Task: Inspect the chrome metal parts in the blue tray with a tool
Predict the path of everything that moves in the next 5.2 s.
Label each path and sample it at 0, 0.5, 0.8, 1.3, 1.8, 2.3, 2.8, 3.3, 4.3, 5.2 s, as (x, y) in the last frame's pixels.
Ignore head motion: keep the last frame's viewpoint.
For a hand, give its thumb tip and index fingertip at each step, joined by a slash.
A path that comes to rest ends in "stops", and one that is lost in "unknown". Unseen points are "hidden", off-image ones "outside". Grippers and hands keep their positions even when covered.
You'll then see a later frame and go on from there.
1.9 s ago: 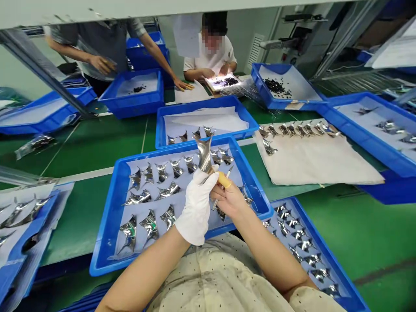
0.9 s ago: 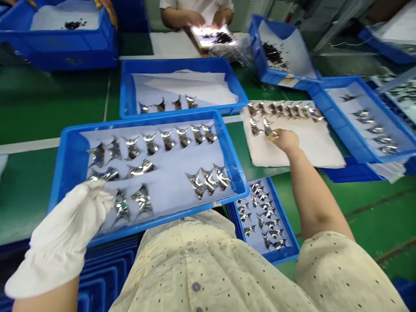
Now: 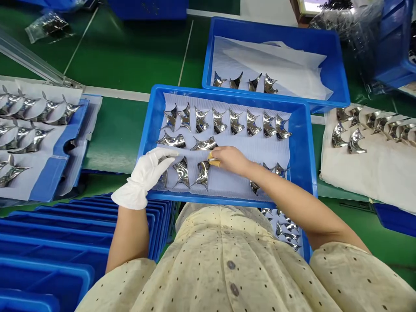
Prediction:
curved chrome metal part: (203, 173) (228, 156) (238, 157) (241, 157) (239, 167) (242, 168) (247, 173) (232, 156) (245, 170) (250, 190)
curved chrome metal part: (182, 172) (182, 172) (182, 172) (182, 172) (182, 172) (182, 172) (182, 172) (182, 172) (182, 172) (204, 178)
thin pen-shaped tool: hidden (247, 176) (263, 158) (265, 163) (269, 183) (270, 184) (260, 147) (258, 179) (260, 191) (244, 181)
left hand: (174, 159)/(177, 154) (231, 166)/(227, 167) (237, 164)/(234, 158) (236, 164)/(226, 176) (231, 160)/(221, 174) (227, 163)/(229, 167) (239, 186)/(235, 173) (225, 164)/(217, 160) (188, 157)/(186, 158) (194, 167)/(192, 162)
right hand: (213, 162)/(212, 164) (236, 170)/(229, 175) (242, 161)/(237, 160) (240, 166)/(237, 169) (238, 181)/(241, 163) (244, 176)/(246, 166) (242, 144)/(236, 155) (248, 174)/(237, 175) (252, 188)/(248, 190) (225, 182)/(224, 197)

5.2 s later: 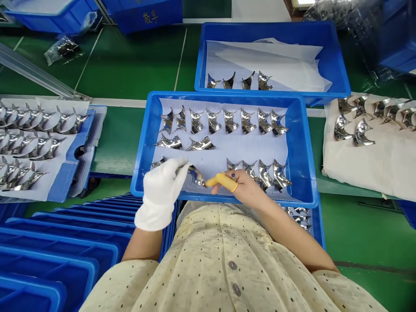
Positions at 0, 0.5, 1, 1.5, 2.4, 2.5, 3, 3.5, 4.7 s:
curved chrome metal part: (197, 176) (218, 151) (215, 159) (205, 169) (208, 176) (208, 176) (212, 178) (213, 179) (211, 166)
thin pen-shaped tool: (233, 177) (246, 167) (238, 168) (234, 171) (224, 176) (224, 176) (227, 179) (227, 180) (230, 178)
left hand: (187, 165)/(186, 161) (198, 176)/(200, 174) (216, 172)/(214, 171) (207, 167)/(211, 173) (205, 172)/(212, 175) (205, 173)/(213, 176) (209, 174)/(215, 177) (209, 175)/(216, 178) (189, 154)/(206, 172)
right hand: (212, 178)/(214, 193) (225, 163)/(223, 170) (224, 163)/(218, 169) unknown

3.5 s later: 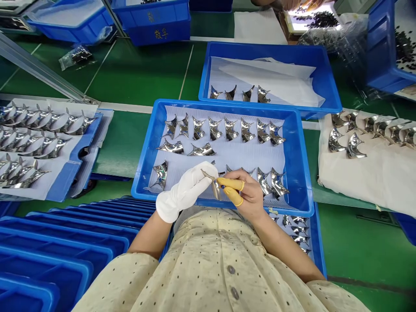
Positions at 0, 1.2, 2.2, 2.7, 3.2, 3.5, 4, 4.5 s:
curved chrome metal part: (213, 183) (212, 170) (210, 158) (204, 164) (213, 173) (213, 175) (215, 173) hidden
curved chrome metal part: (160, 175) (160, 175) (160, 175) (160, 175) (160, 175) (160, 175) (179, 172) (197, 169)
thin pen-shaped tool: (227, 185) (230, 182) (228, 186) (232, 186) (240, 182) hidden hidden hidden
left hand: (210, 179)/(215, 182) (193, 158)/(206, 176) (204, 178)/(210, 165) (203, 170)/(201, 170) (211, 180)/(208, 181) (157, 161)/(155, 165) (169, 163)/(166, 162) (204, 199)/(206, 193)
right hand: (224, 188)/(217, 184) (223, 172)/(223, 178) (220, 178)/(223, 181) (221, 183)/(217, 180) (228, 177)/(225, 177) (220, 192)/(217, 192) (213, 190)/(212, 190) unknown

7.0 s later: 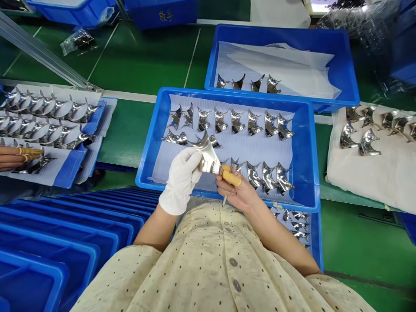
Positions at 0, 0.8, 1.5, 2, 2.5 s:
curved chrome metal part: (208, 154) (213, 168) (207, 166) (205, 166) (207, 174)
thin pen-shaped tool: (229, 186) (229, 172) hidden hidden (337, 161)
left hand: (204, 150)/(200, 161) (203, 163)/(212, 165) (180, 155)/(181, 154) (191, 159)/(195, 157) (156, 142)/(151, 144)
right hand: (225, 173)/(220, 177) (213, 173)/(216, 165) (206, 187)/(206, 186) (201, 186)/(201, 185) (308, 162)/(322, 164)

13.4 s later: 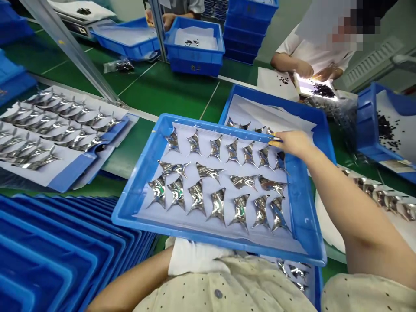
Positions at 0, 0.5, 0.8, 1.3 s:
thin pen-shaped tool: (276, 139) (258, 132) (237, 131) (233, 133)
curved chrome metal part: (172, 140) (174, 135) (180, 128) (208, 134)
left hand: (235, 276)/(246, 263) (173, 144)/(176, 146) (181, 132)/(177, 137) (213, 147)/(211, 130)
right hand: (265, 146)/(275, 142) (242, 127)/(233, 139) (217, 127)/(212, 132) (215, 132)/(212, 144)

